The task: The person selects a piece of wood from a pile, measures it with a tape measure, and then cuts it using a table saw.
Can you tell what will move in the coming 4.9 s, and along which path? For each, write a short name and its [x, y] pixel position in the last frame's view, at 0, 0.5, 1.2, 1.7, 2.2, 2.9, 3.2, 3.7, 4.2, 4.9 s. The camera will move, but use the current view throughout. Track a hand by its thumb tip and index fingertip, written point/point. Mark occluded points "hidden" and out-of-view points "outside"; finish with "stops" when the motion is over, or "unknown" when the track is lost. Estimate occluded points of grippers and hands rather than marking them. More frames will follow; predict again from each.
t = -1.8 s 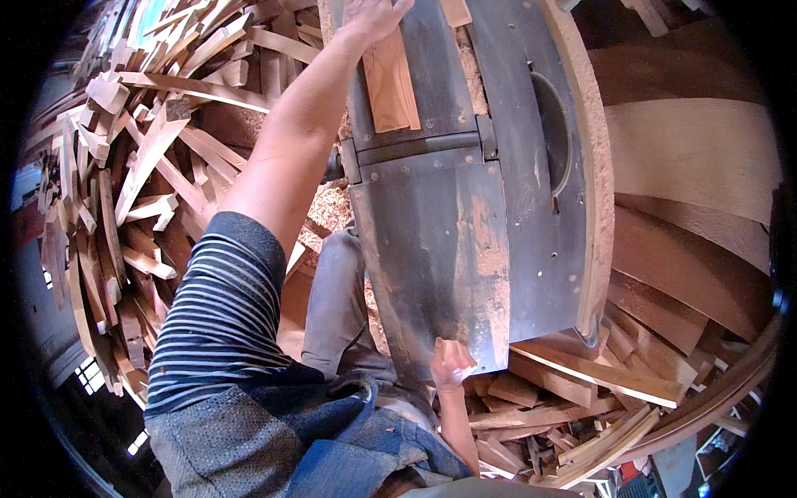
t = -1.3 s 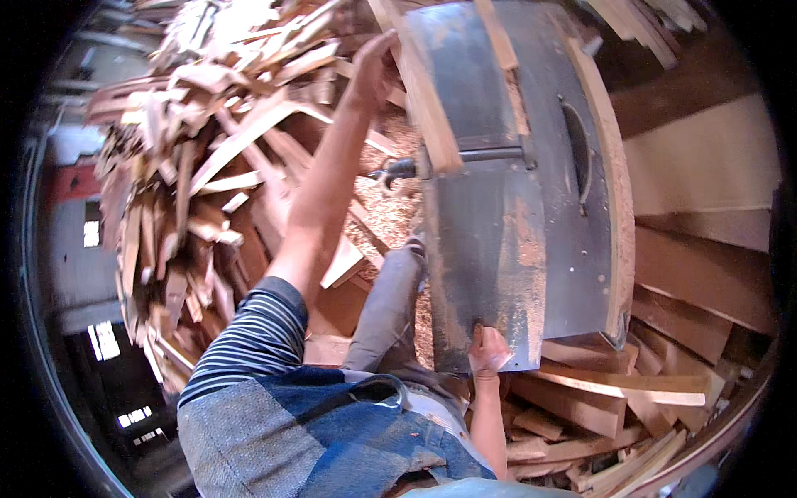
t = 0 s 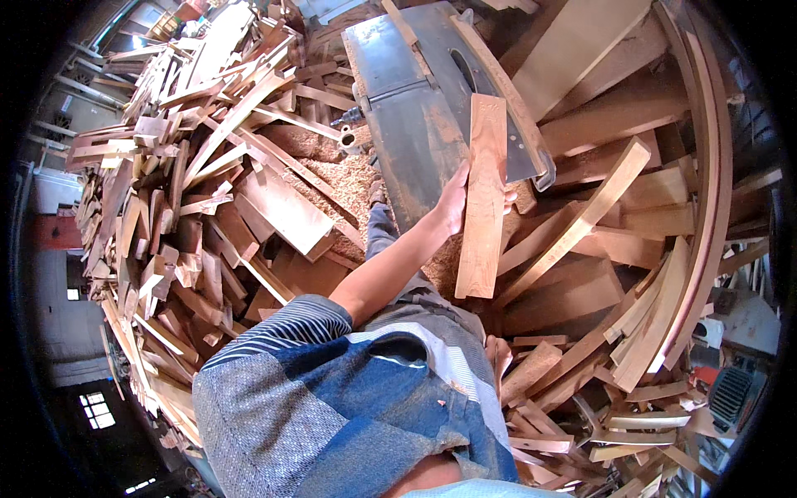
short flat wooden board: [486, 193] [483, 193] [480, 199] [490, 208] [490, 205] [485, 206] [485, 208] [469, 208] [515, 181] [444, 201]
left hand: [464, 156]/[499, 170] [464, 153]/[497, 163] [471, 171]/[486, 178] [475, 174]/[495, 181] [470, 170]/[498, 176] [464, 174]/[489, 177] [466, 174]/[485, 179] [448, 178]/[467, 183] [512, 201]/[513, 193] [458, 218]/[457, 198]
right hand: [493, 337]/[491, 347] [502, 347]/[496, 356] [516, 302]/[506, 286] [491, 306]/[487, 294] [496, 301]/[490, 290] [496, 296]/[488, 288] [491, 298]/[489, 287] [482, 299]/[492, 283] [526, 285]/[525, 277] [473, 270]/[468, 277]

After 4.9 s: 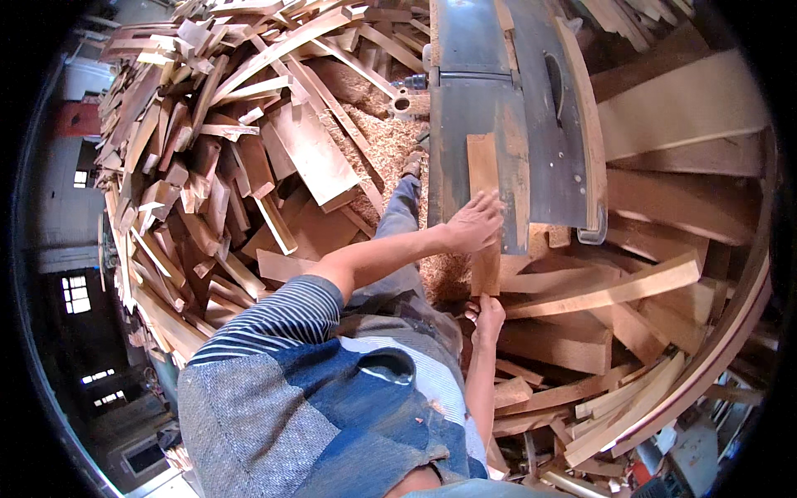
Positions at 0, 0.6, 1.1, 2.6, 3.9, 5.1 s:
short flat wooden board: [484, 214] [469, 186] [458, 146] [457, 105] [457, 77] [457, 53]
left hand: [492, 239]/[500, 217] [489, 181]/[477, 158] [481, 141]/[466, 119] [478, 95]/[464, 78] [474, 62]/[462, 49] [472, 35]/[461, 23]
right hand: [485, 294]/[478, 298] [475, 262]/[466, 274] [466, 221]/[457, 234] [460, 171]/[454, 186] [460, 134]/[453, 146] [490, 201]/[491, 213]

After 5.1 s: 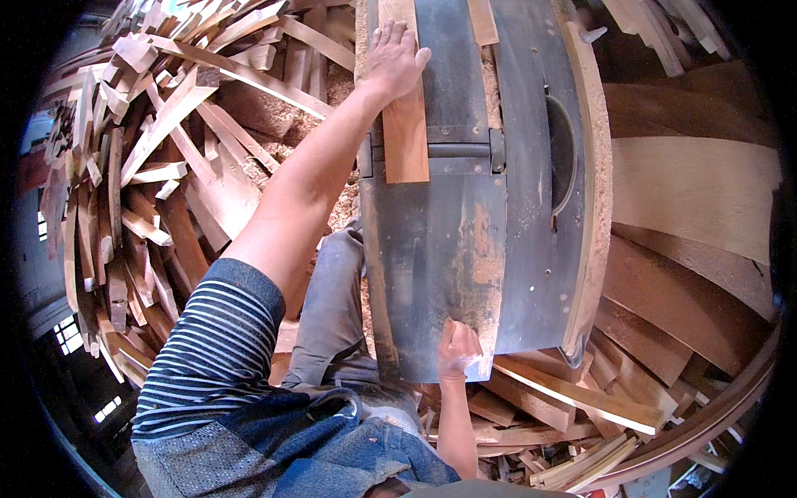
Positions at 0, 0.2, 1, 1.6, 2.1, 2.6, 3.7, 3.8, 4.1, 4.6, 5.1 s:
short flat wooden board: [402, 81] [403, 74] [401, 52] [471, 306] [536, 437] [525, 457] [510, 483] [510, 484] [506, 487] [508, 480] [516, 475]
left hand: [426, 50]/[408, 28] [425, 41]/[408, 20] [418, 31]/[390, 15] [440, 265]/[494, 279] [548, 430]/[558, 422] [524, 470]/[527, 466] [509, 475]/[513, 470] [509, 475]/[513, 470] [501, 480]/[508, 475] [503, 479]/[512, 471] [510, 473]/[516, 466]
right hand: [449, 320]/[451, 330] [449, 318]/[451, 330] [451, 315]/[452, 327] [475, 342]/[464, 339] [496, 448]/[490, 430] [484, 463]/[480, 451] [471, 493]/[455, 494] [469, 493]/[454, 494] [466, 496]/[449, 495] [472, 482]/[455, 485] [483, 478]/[461, 482]

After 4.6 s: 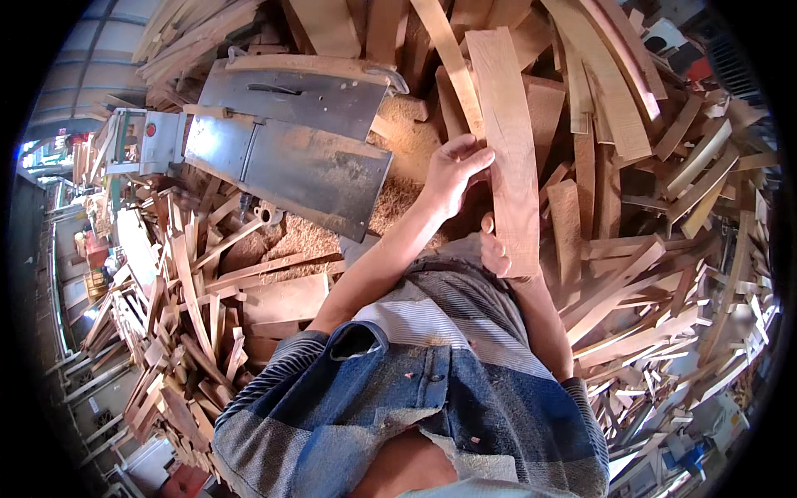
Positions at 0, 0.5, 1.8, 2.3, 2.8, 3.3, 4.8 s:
short flat wooden board: [512, 152] [476, 134] [414, 132] [399, 156] [384, 131] [359, 186] [304, 186]
left hand: [488, 154]/[483, 142] [453, 139]/[450, 131] [364, 141]/[389, 141] [390, 164]/[384, 151] [373, 138]/[363, 133] [336, 183]/[345, 183] [299, 161]/[281, 167]
right hand: [524, 210]/[487, 224] [496, 184]/[464, 208] [456, 171]/[432, 197] [440, 175]/[416, 199] [410, 167]/[399, 185] [438, 197]/[433, 200] [363, 197]/[373, 209]

